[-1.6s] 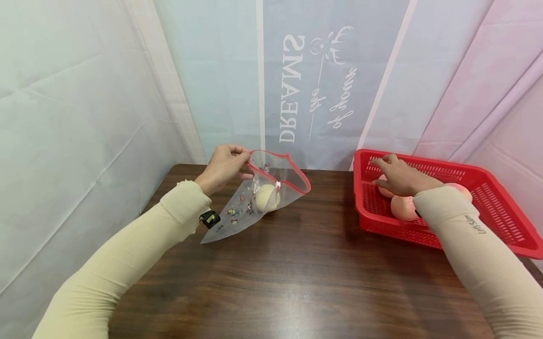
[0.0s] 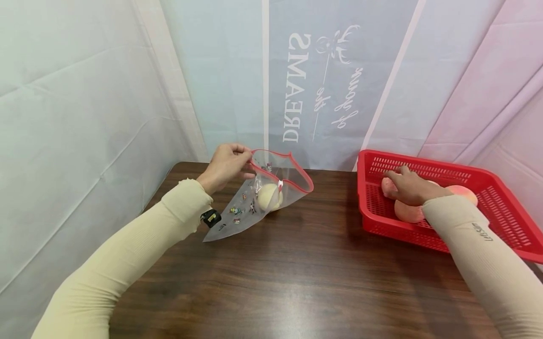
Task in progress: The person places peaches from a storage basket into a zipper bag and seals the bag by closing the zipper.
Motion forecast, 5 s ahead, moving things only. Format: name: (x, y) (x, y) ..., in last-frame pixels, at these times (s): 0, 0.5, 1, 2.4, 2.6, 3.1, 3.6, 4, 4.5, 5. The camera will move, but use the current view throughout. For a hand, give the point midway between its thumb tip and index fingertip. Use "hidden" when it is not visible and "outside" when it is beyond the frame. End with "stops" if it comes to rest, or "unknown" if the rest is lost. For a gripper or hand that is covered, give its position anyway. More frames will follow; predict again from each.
yellow peach with pink blush: (409, 209) (409, 209) (409, 209) (410, 209) (411, 208) (411, 206) (410, 202) (409, 199) (405, 195) (403, 191)

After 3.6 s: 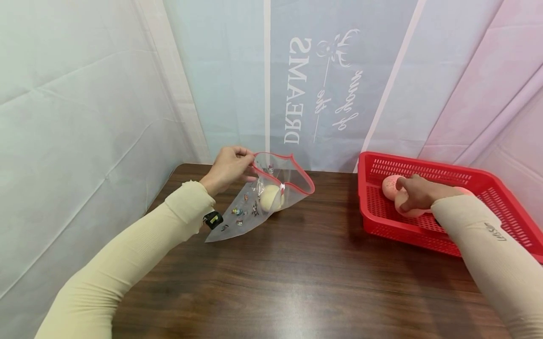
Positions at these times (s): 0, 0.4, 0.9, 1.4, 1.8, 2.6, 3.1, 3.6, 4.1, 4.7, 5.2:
yellow peach with pink blush: (410, 202) (409, 200) (405, 196) (403, 192) (397, 186) (395, 175) (392, 172) (386, 170) (380, 169) (374, 169) (368, 167)
right hand: (407, 202) (405, 199) (401, 195) (399, 192) (397, 186) (394, 175) (392, 171) (385, 171) (380, 170) (373, 169) (366, 168)

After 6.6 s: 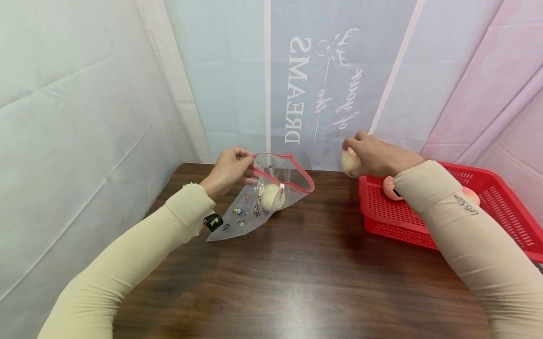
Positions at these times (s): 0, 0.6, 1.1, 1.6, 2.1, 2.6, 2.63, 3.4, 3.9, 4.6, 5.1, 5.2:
yellow peach with pink blush: (354, 162) (350, 159) (346, 157) (341, 155) (335, 153) (328, 153) (327, 153) (316, 154) (306, 156) (296, 161) (285, 165) (282, 165)
right hand: (353, 161) (350, 159) (346, 157) (341, 156) (335, 154) (328, 153) (327, 153) (317, 154) (308, 155) (298, 162) (287, 166) (284, 165)

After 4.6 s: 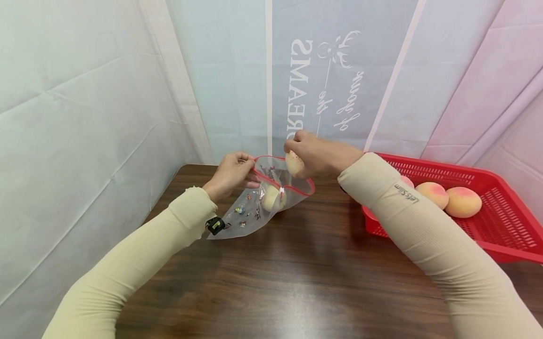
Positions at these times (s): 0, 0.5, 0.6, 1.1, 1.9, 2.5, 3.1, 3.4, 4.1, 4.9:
yellow peach with pink blush: (296, 163) (286, 167) (283, 167) (277, 211) stops
right hand: (298, 164) (287, 168) (284, 167) (293, 157) (310, 175) (307, 187) (309, 196) (307, 205) (305, 219) (301, 226)

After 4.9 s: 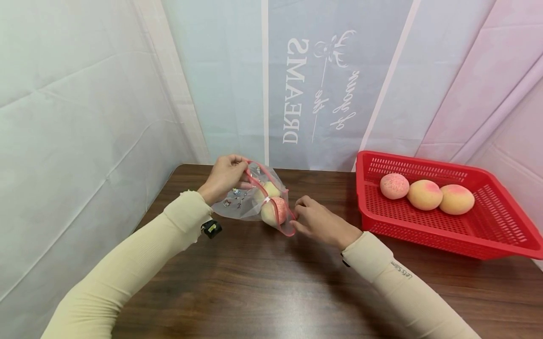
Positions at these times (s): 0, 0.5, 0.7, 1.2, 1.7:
clear zipper bag with red zip: (261, 196) (260, 193) (261, 189) (260, 180) hidden
yellow peach with pink blush: (274, 211) (274, 204) (273, 200) (262, 194) hidden
left hand: (252, 165) (246, 158) (244, 153) (235, 137) unknown
right hand: (298, 225) (302, 203) (304, 192) (305, 159) unknown

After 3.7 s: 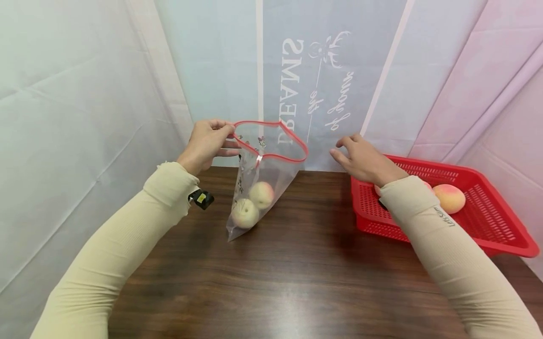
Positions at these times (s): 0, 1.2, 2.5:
right hand: (340, 149) (384, 171) (385, 174)

